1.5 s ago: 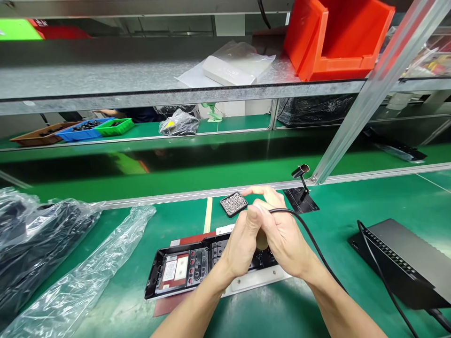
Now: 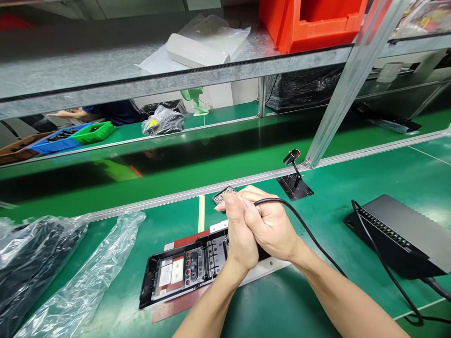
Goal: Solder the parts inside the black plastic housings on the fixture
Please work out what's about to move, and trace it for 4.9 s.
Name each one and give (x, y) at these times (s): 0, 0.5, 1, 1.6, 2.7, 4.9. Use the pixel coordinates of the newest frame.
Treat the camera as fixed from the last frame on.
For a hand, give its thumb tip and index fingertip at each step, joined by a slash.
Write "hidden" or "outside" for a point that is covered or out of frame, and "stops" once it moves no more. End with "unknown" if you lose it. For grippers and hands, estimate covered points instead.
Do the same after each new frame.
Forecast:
left hand: (228, 196)/(253, 214) (232, 196)/(252, 216) (232, 196)/(247, 219) (231, 198)/(246, 220) (230, 199)/(248, 219) (230, 201)/(244, 222)

